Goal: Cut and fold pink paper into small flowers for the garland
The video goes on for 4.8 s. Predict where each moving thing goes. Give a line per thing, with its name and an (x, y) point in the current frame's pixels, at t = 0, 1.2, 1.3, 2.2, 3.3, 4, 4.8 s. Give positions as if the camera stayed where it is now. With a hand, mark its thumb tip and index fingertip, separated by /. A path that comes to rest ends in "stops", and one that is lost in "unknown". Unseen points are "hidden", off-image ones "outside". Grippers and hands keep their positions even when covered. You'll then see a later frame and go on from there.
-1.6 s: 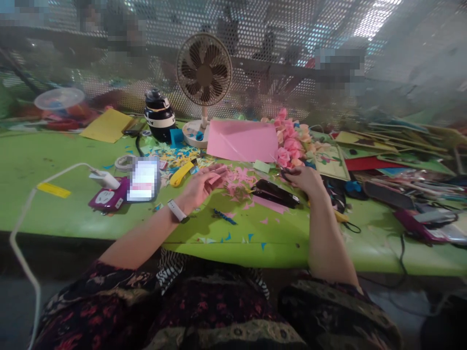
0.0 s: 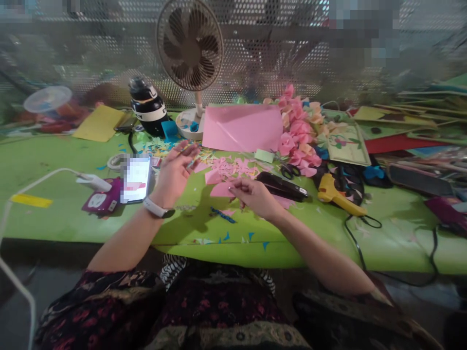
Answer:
black stapler: (282, 187) (274, 183) (276, 185) (293, 171) (285, 179) (282, 185) (282, 185)
pink paper strip: (284, 201) (284, 201) (284, 201) (284, 201) (262, 171) (234, 173) (221, 217)
left hand: (194, 159)/(190, 144) (201, 154)/(201, 156) (206, 156)/(207, 156) (231, 161)/(228, 161) (249, 177)/(248, 164) (223, 163)/(221, 152) (226, 212)/(226, 211)
right hand: (226, 188)/(231, 193) (282, 181)/(278, 168) (279, 190)/(271, 173) (297, 176)/(292, 160) (274, 182)/(271, 153) (239, 182)/(236, 165) (230, 224)/(218, 222)

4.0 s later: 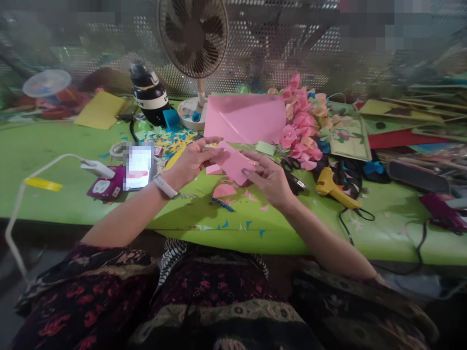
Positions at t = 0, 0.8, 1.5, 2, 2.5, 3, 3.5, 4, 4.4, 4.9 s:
pink paper strip: (235, 163) (221, 205) (227, 178) (225, 176) (226, 176) (227, 178) (226, 176) (224, 177) (237, 166) (223, 188)
left hand: (224, 153)/(223, 143) (225, 200)/(226, 199) (220, 175)/(229, 174) (229, 181)/(227, 178) (228, 181)/(225, 179) (230, 188)/(229, 180) (230, 189)/(229, 180) (228, 190)/(225, 171) (224, 185)/(222, 172) (224, 188)/(217, 188)
right hand: (240, 172)/(237, 155) (230, 212)/(218, 209) (232, 185)/(236, 188) (232, 182)/(236, 185) (232, 181)/(241, 182) (233, 178)/(240, 183) (228, 183)/(240, 191) (229, 183)/(238, 191) (242, 174)/(250, 181) (248, 170)/(255, 176)

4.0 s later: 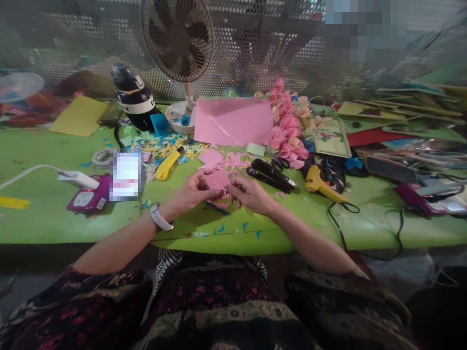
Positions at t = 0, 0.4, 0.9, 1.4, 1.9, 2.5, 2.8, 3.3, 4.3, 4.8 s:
black-handled scissors: (279, 163) (279, 163) (283, 161) (287, 159) (291, 157) (234, 181) (232, 187) (233, 184) stops
pink paper strip: (217, 181) (230, 169) (217, 191) (210, 170) (203, 165) (199, 160) (201, 160) (203, 162) (202, 162) (208, 165)
left hand: (223, 193)/(218, 174) (218, 189)/(216, 175) (218, 192)/(211, 192) (213, 175)/(210, 173) (203, 162)/(200, 164) (190, 154)/(191, 153) (191, 155)/(192, 154) (202, 163)/(199, 164) (205, 164)/(199, 167) (211, 171)/(210, 174)
right hand: (224, 187)/(233, 193) (236, 176)/(243, 183) (241, 173)/(248, 178) unknown

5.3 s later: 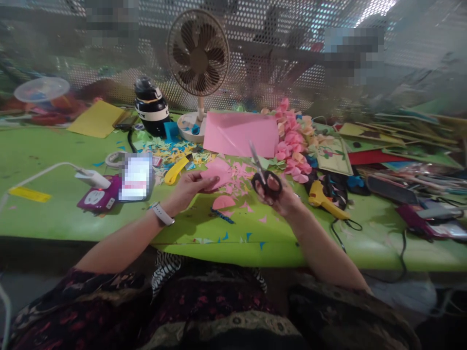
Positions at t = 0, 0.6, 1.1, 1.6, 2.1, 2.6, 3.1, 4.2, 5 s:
black-handled scissors: (263, 176) (288, 169) (286, 172) (287, 171) (290, 170) hidden hidden (286, 176) (286, 176)
pink paper strip: (217, 174) (208, 181) (214, 181) (233, 168) (236, 162) (242, 166) (240, 170) (242, 177) (240, 182)
small pink paper square: hidden hidden hidden hidden hidden hidden (259, 152) (258, 162) (258, 162)
left hand: (218, 179)/(213, 184) (211, 188)/(200, 191) (218, 184)/(206, 188) (238, 176)/(223, 172) (235, 171)/(224, 168) (239, 169)/(233, 173) (241, 173)/(235, 175) (243, 179)/(240, 183) (244, 189)/(242, 188)
right hand: (268, 178)/(258, 184) (284, 173)/(290, 175) (281, 177)/(285, 176) (281, 178)/(284, 174) (281, 172)/(284, 172) (251, 166)/(249, 167) (257, 157)/(254, 147) (245, 184)/(246, 186) (244, 182)/(251, 182)

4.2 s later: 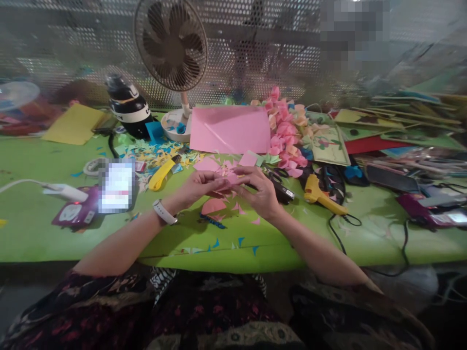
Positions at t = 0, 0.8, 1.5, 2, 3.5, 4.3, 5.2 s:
pink paper strip: (229, 179) (227, 184) (226, 187) (224, 187) (225, 183) (228, 185) (228, 187)
left hand: (228, 182)/(228, 185) (231, 192)/(230, 190) (233, 193)/(232, 191) (231, 196)/(231, 195) (226, 178)/(221, 183) (229, 192)/(231, 189) (232, 194)/(231, 192)
right hand: (232, 186)/(233, 188) (231, 184)/(240, 183) (228, 187)/(240, 195) (228, 191)/(237, 198) (232, 189)/(232, 189) (232, 185)/(233, 186) (231, 184)/(235, 186)

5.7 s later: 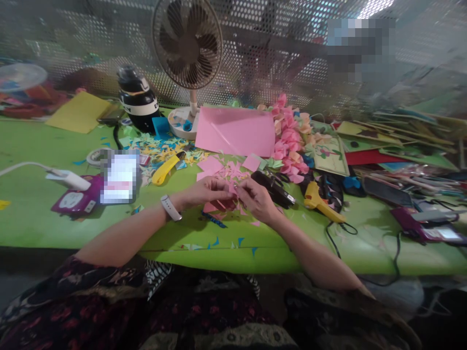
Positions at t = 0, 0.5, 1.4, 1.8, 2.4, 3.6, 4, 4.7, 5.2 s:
black-handled scissors: (279, 177) (279, 177) (287, 176) (297, 170) (238, 186) (237, 185) (235, 184) (238, 184) (238, 183)
pink paper strip: (232, 188) (234, 189) (228, 174) (225, 172) (224, 167) (224, 168) (223, 166) (227, 169) (226, 168)
left hand: (238, 197)/(232, 201) (236, 192)/(233, 195) (230, 176)/(227, 180) (227, 169)/(226, 174) (225, 164)/(221, 172) stops
right hand: (233, 188)/(241, 197) (234, 188)/(242, 199) (285, 182)/(290, 183) (290, 172)/(298, 171) (232, 194)/(242, 194) (229, 192)/(241, 194) (230, 191)/(241, 196) stops

